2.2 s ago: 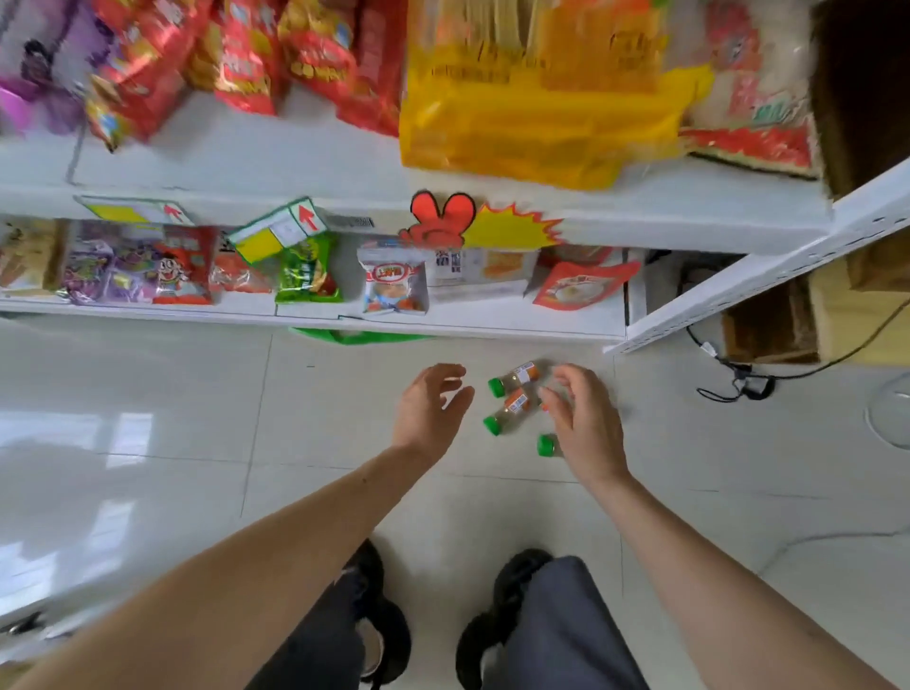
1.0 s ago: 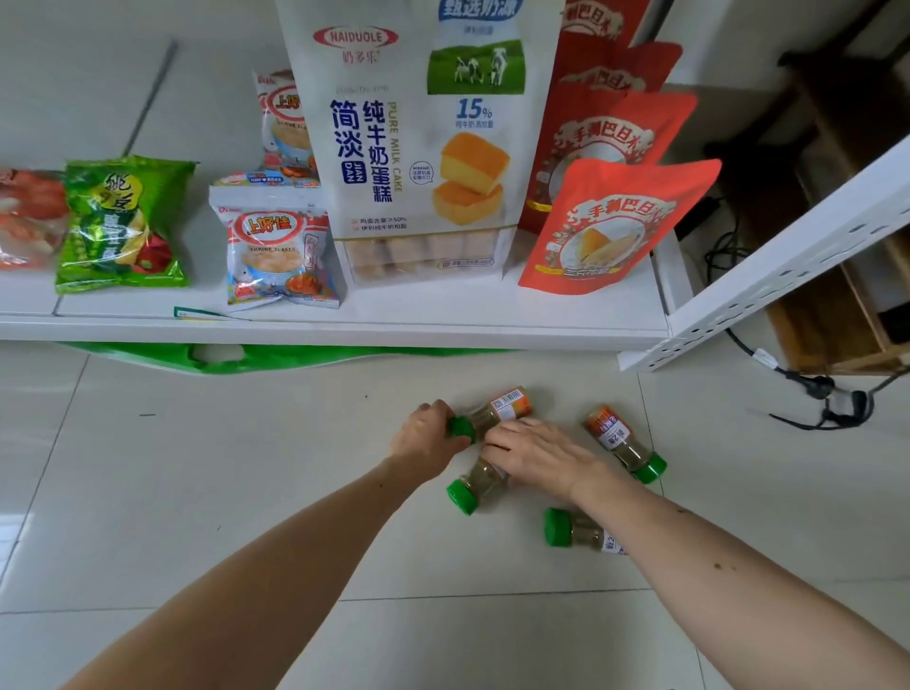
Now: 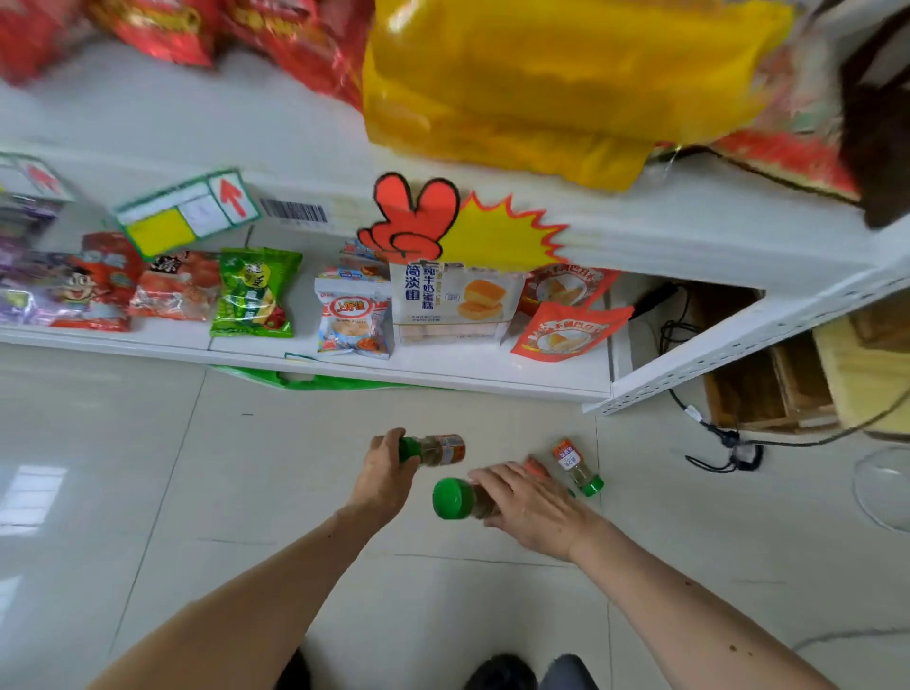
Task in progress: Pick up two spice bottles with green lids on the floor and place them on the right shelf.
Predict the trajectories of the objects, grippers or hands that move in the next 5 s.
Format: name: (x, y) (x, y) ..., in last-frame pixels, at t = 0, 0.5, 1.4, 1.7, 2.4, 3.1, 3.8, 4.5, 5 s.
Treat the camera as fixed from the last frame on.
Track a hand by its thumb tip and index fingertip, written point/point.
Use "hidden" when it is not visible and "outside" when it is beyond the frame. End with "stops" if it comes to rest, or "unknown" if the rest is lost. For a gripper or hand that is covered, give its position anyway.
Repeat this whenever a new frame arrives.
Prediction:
green-lidded spice bottle with orange label: (432, 450) (312, 438) hidden hidden hidden hidden hidden hidden hidden
green-lidded spice bottle with orange label: (469, 499) (459, 582) hidden hidden hidden hidden hidden hidden hidden
left hand: (411, 455)/(402, 431) (252, 459)/(244, 376) unknown
right hand: (481, 515)/(470, 468) (425, 682)/(449, 441) unknown

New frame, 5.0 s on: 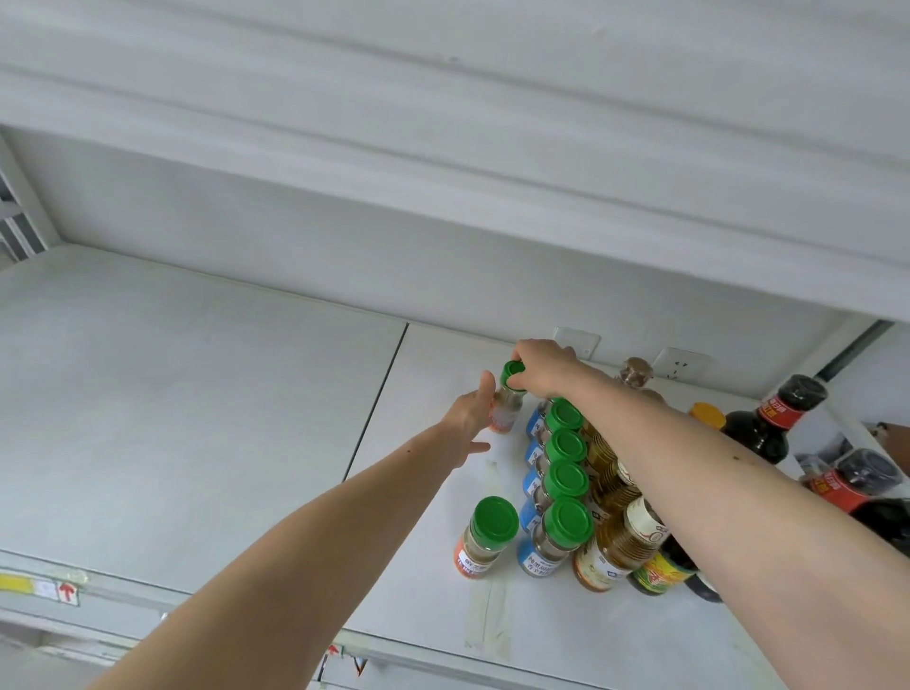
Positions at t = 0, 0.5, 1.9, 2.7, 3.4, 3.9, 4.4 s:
green-lidded spice bottle with orange label: (485, 538) (485, 538) (499, 447) (507, 428) (510, 430) (513, 431) (519, 438)
left hand: (488, 372)/(495, 395) (479, 378)/(476, 400) (465, 426)/(477, 451) (480, 408)/(492, 433) (485, 411)/(490, 432) (486, 414)/(492, 436) (471, 437)/(477, 457)
right hand: (510, 377)/(518, 368) (505, 383)/(521, 346) (503, 444)/(516, 420) (515, 423)/(521, 394) (508, 420)/(534, 405) (519, 424)/(537, 406) (519, 422)/(533, 417)

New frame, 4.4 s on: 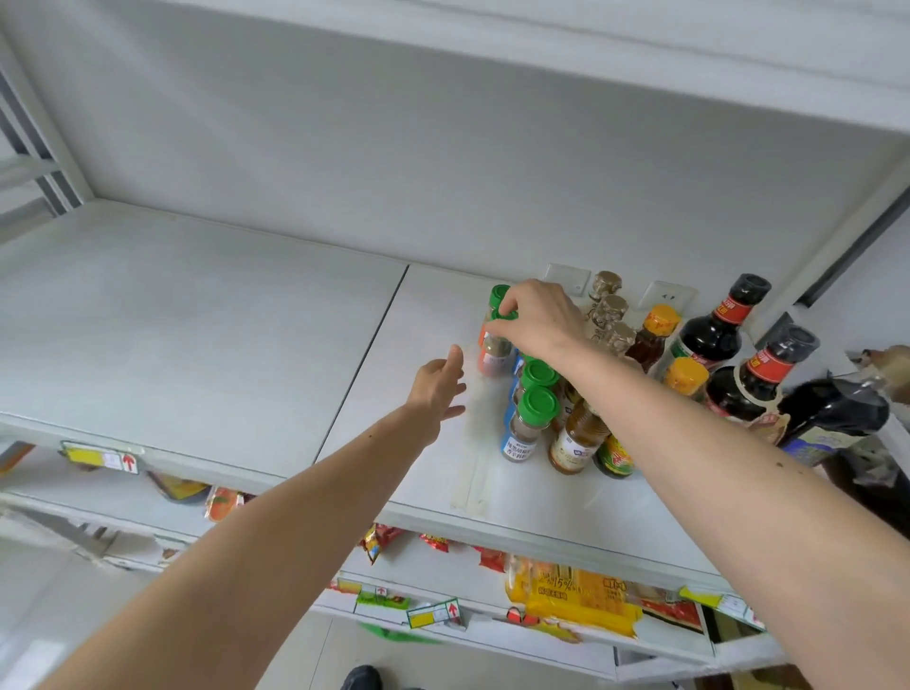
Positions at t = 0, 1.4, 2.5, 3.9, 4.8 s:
green-lidded spice bottle with orange label: hidden outside outside outside (514, 675)
left hand: (456, 346)/(464, 368) outside outside outside outside/(523, 680)
right hand: (495, 328)/(509, 325) outside outside outside (628, 674)/(629, 640)

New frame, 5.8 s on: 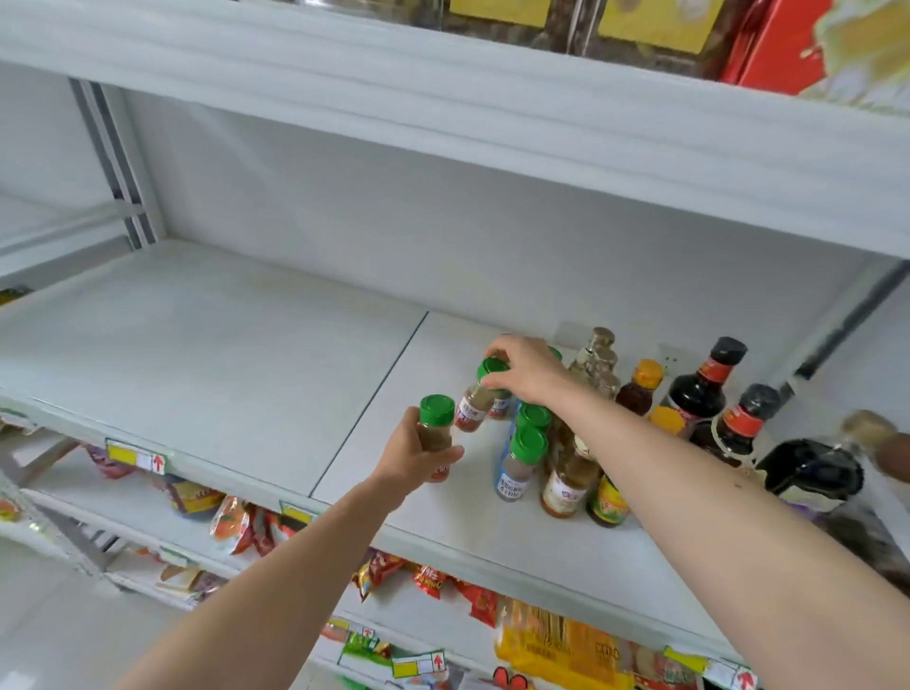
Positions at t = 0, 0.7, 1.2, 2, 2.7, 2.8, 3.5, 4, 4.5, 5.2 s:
green-lidded spice bottle with orange label: (435, 437) (439, 417) (437, 421) (438, 420) (438, 420) (438, 420) (438, 420) (449, 422) (480, 427) (489, 428)
left hand: (457, 454)/(435, 431) (451, 445)/(433, 414) (445, 457)/(420, 442) (488, 462)/(482, 426) (493, 454)/(482, 422) (492, 454)/(483, 421) (473, 468)/(467, 452) (442, 459)/(425, 440) (471, 462)/(471, 434) (486, 453)/(469, 431)
right hand: (482, 384)/(487, 357) (474, 403)/(474, 372) (469, 403)/(482, 379) (487, 397)/(499, 379) (492, 394)/(507, 379) (493, 395)/(507, 380) (437, 377)/(454, 367) (450, 411)/(460, 398) (486, 415)/(500, 405) (488, 407)/(516, 399)

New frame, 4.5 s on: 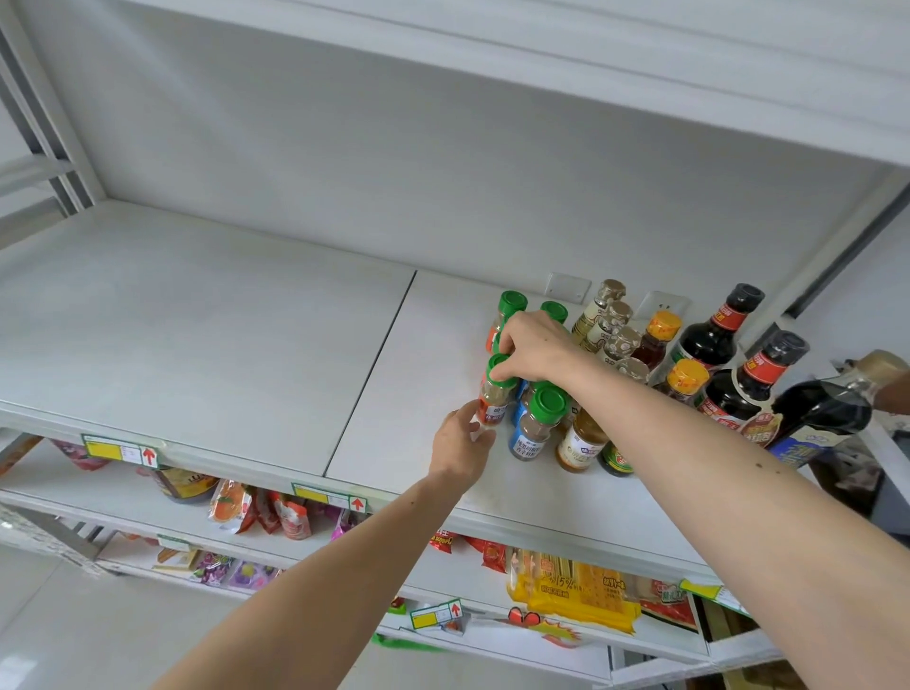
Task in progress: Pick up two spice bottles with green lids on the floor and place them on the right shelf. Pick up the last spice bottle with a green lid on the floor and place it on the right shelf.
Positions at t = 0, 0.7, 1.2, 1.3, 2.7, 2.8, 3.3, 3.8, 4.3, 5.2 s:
left hand: (486, 427)/(483, 398) (501, 417)/(480, 396) (507, 413)/(497, 374) (507, 412)/(496, 371) (488, 331)/(477, 336) (487, 318)/(499, 328) (483, 330)/(494, 339) (489, 399)/(479, 394) (584, 624)/(555, 591) outside
right hand: (502, 379)/(519, 368) (504, 371)/(534, 361) (510, 328)/(527, 344) (511, 326)/(528, 346) (531, 269)/(530, 298) (528, 268)/(525, 296) (533, 270)/(534, 301) (529, 339)/(525, 371) (621, 557)/(608, 582) outside

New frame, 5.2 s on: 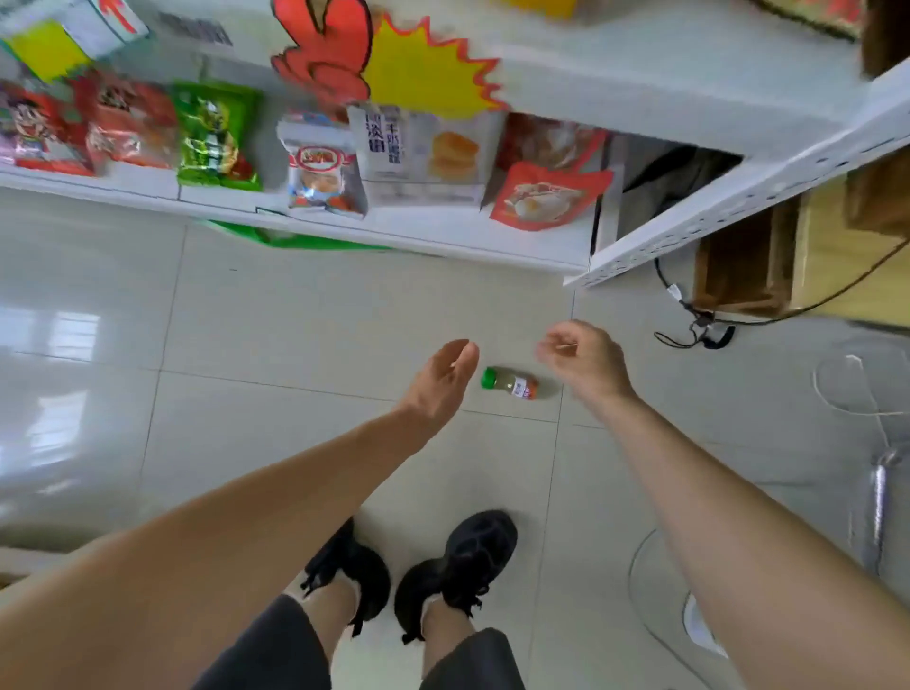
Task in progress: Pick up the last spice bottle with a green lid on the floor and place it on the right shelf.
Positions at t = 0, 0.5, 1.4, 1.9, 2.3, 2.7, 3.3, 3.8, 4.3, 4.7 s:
green-lidded spice bottle with orange label: (510, 383) (508, 381) (540, 336) hidden hidden hidden hidden hidden hidden hidden
left hand: (474, 344)/(471, 342) (487, 373)/(482, 375) (507, 306)/(506, 321) unknown
right hand: (536, 346)/(541, 339) (507, 397)/(517, 378) (537, 368)/(547, 315) (736, 180)/(706, 20) unknown

